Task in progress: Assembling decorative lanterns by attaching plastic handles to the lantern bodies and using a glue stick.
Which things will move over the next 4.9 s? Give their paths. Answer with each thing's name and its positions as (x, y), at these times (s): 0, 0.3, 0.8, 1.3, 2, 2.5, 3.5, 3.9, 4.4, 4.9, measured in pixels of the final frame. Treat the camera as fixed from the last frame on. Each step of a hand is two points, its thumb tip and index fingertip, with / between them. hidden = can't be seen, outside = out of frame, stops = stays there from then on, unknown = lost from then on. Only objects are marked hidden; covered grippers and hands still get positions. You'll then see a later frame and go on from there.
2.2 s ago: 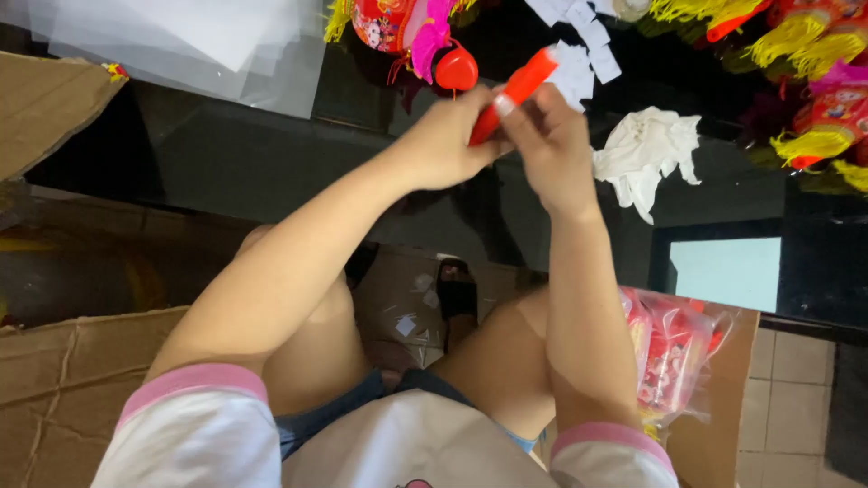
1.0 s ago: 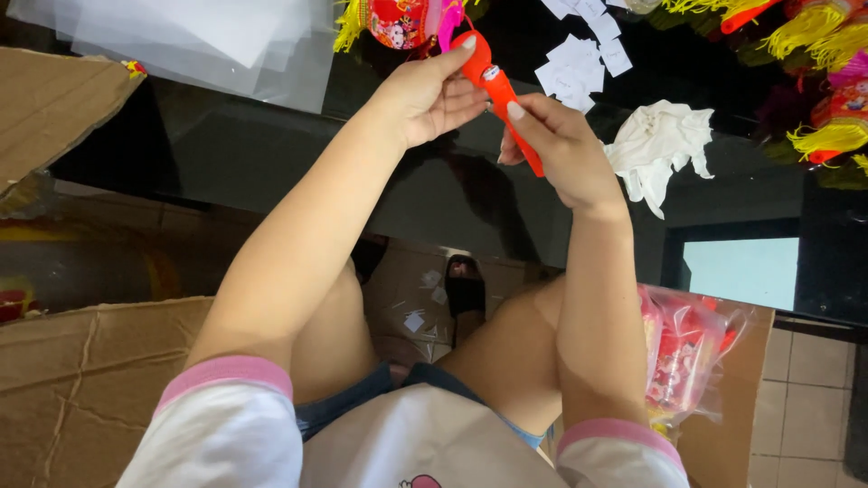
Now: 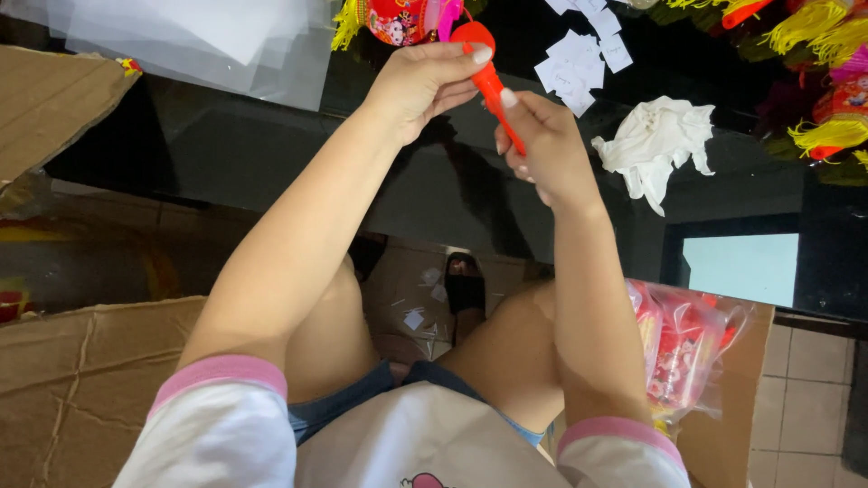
red lantern with pink roof and yellow tassel: (401, 18) (401, 18) (401, 18) (401, 18) (401, 18) (401, 18) (437, 14) (439, 14) outside (486, 27)
red plastic lantern handle: (499, 106) (503, 95) (504, 90) (503, 90) (493, 83) (498, 94) (528, 87) (541, 89) (564, 78) (567, 67)
left hand: (487, 57)/(486, 54) (487, 50)/(491, 42) (483, 44)/(489, 24) (480, 44)/(485, 23) (478, 41)/(486, 20) (479, 37)/(484, 18) (479, 68)/outside (453, 71)/outside (461, 22)/outside (476, 23)/outside
right hand: (504, 92)/(492, 120) (482, 112)/(515, 97) (483, 112)/(510, 85) (484, 106)/(509, 85) (491, 99)/(495, 72) (509, 87)/(486, 93) (539, 78)/(511, 106) (548, 72)/(523, 124) (576, 64)/(532, 84) (582, 59)/(543, 99)

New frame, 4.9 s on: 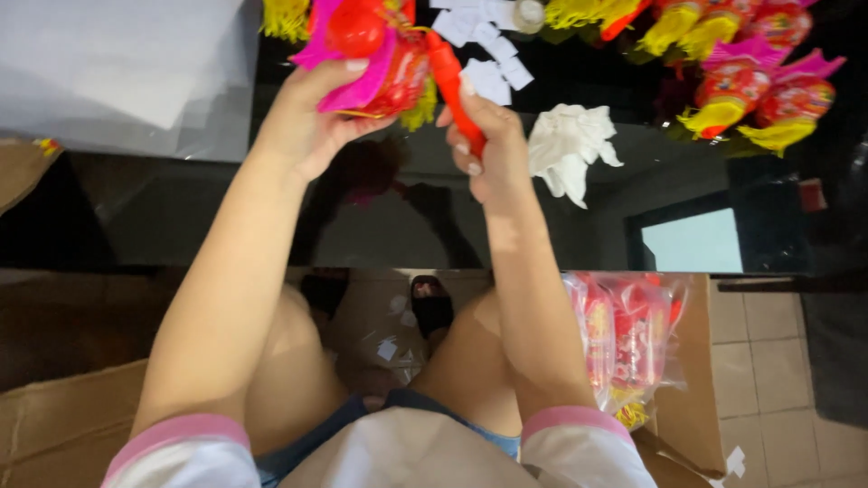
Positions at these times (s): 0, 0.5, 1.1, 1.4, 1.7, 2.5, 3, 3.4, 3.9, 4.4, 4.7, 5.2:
red lantern with pink roof and yellow tassel: (380, 70) (394, 80) (383, 79) (381, 79) (381, 83) (387, 87) (388, 87) (391, 89) (390, 89) (393, 88) (392, 94) (396, 98)
left hand: (363, 69)/(375, 45) (349, 54)/(383, 61) (403, 91)/(401, 64) (398, 90)/(380, 49) (374, 88)/(371, 49) (370, 87)/(378, 49) (372, 89)/(381, 51) (375, 88)/(384, 55) (375, 90)/(383, 57) (360, 56)/(408, 67) (351, 58)/(425, 97) (360, 61)/(421, 88)
right hand: (465, 86)/(444, 124) (473, 84)/(445, 123) (462, 86)/(420, 125) (462, 91)/(416, 110) (489, 78)/(451, 114) (491, 79)/(453, 111) (489, 78)/(449, 112) (488, 81)/(451, 113) (485, 81)/(449, 113) (482, 83)/(451, 107) (476, 89)/(448, 114) (478, 91)/(454, 118)

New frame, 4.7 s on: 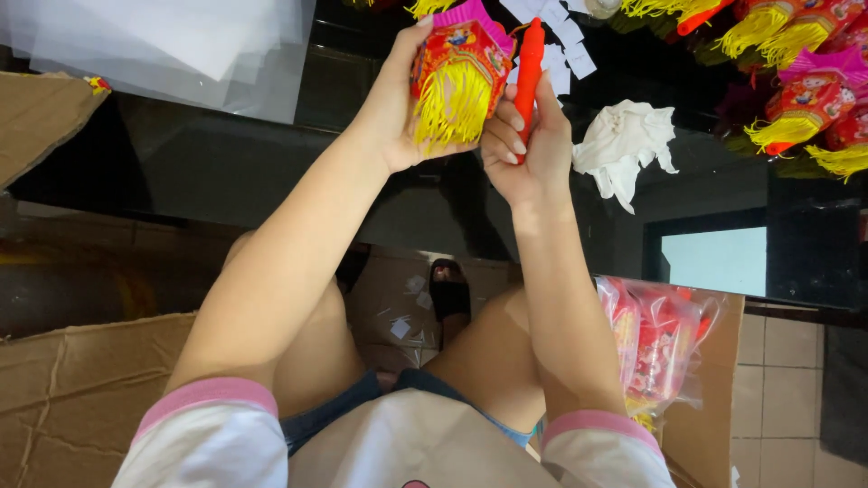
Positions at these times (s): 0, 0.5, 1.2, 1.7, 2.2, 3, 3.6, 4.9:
red lantern with pink roof and yellow tassel: (460, 68) (463, 73) (470, 71) (487, 49) (463, 38) (480, 75) (438, 75) (349, 81)
red plastic lantern handle: (528, 87) (530, 84) (539, 75) (565, 72) (600, 78) (552, 82) (523, 91) (455, 74)
left hand: (428, 23)/(493, 75) (437, 27)/(491, 65) (449, 35)/(484, 41) (496, 105)/outside (480, 44)/(446, 50) (463, 52)/(483, 53) (451, 78)/(409, 54) (455, 36)/(461, 66)
right hand: (547, 73)/(513, 97) (548, 75)/(519, 101) (558, 70)/(511, 88) (586, 74)/(548, 90) (610, 114)/(578, 80) (575, 72)/(540, 109) (542, 64)/(506, 106) (461, 83)/(439, 93)

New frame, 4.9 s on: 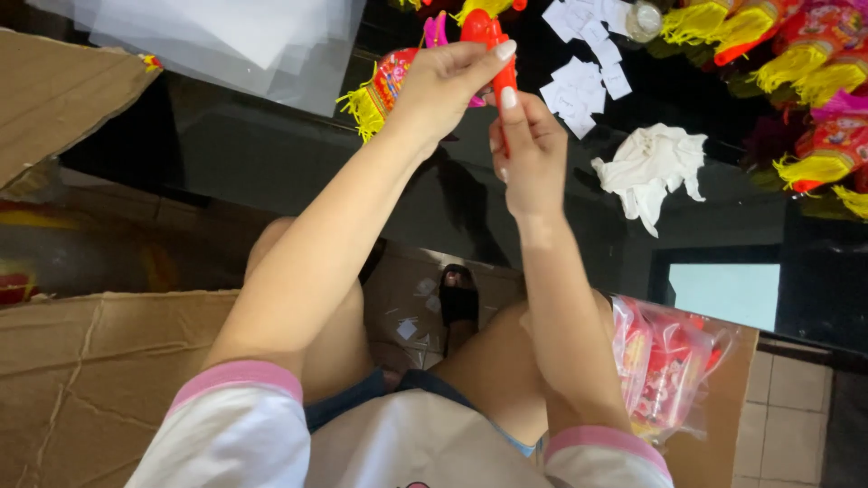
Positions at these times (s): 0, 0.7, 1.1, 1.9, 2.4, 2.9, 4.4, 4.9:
red plastic lantern handle: (505, 84) (507, 81) (508, 95) (510, 77) (507, 81) (505, 80) (595, 96) (535, 84)
left hand: (511, 48)/(511, 78) (503, 41)/(520, 46) (496, 33)/(512, 37) (484, 21)/(506, 22) (476, 16)/(496, 11) (473, 13)/(495, 12) (452, 4)/(467, 8) (468, 18)/(483, 27)
right hand: (510, 93)/(485, 101) (511, 97)/(501, 123) (530, 92)/(497, 131) (521, 94)/(529, 108) (508, 100)/(523, 109) (498, 110)/(515, 107) (591, 85)/(601, 105) (531, 104)/(551, 99)

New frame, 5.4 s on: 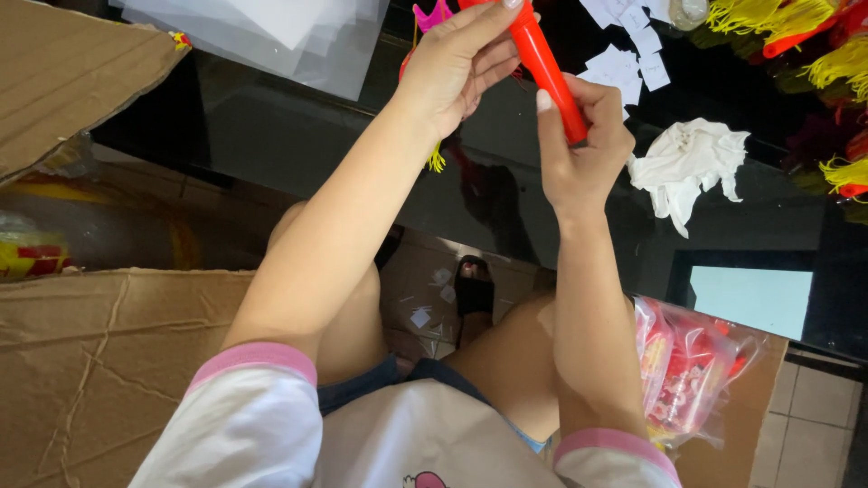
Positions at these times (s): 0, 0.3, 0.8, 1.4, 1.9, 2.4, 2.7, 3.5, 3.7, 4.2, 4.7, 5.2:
left hand: (513, 5)/(528, 9) (512, 8)/(527, 7) outside/(528, 9) (509, 5)/(522, 5) (511, 7)/(533, 11) (517, 4)/(533, 9) (512, 10)/(533, 3) (521, 15)/(551, 10) (523, 19)/(551, 12) (532, 19)/(551, 16) (519, 9)/(535, 10) (526, 19)/(545, 12)
right hand: (546, 96)/(562, 86) (573, 83)/(526, 100) (549, 99)/(550, 86) (556, 103)/(559, 92) (539, 106)/(559, 92) (527, 104)/(564, 90) (534, 104)/(557, 94) (561, 99)/(561, 102) (579, 87)/(525, 125) (592, 80)/(527, 117) (524, 103)/(554, 79) (545, 96)/(574, 80)

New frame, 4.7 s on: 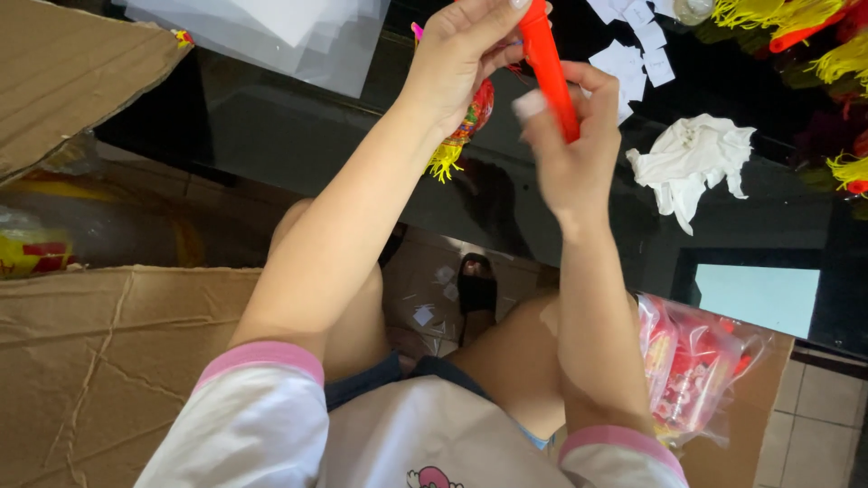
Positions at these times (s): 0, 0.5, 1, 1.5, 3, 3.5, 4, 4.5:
red lantern with pink roof and yellow tassel: (475, 106) (475, 106) (475, 106) (416, 101) outside outside stops
red plastic lantern handle: (551, 79) (560, 83) (556, 69) (541, 41) outside outside stops
red lantern with pink roof and yellow tassel: (859, 152) (859, 152) (859, 152) (859, 152) (859, 152) (859, 152) outside outside
left hand: (522, 4)/(539, 4) (529, 14)/(548, 7) (537, 29)/(555, 18) (459, 160)/(371, 27) outside outside outside outside
right hand: (527, 98)/(557, 75) (548, 92)/(578, 76) (538, 100)/(560, 89) (530, 80)/(493, 65) outside (825, 61)/outside outside outside

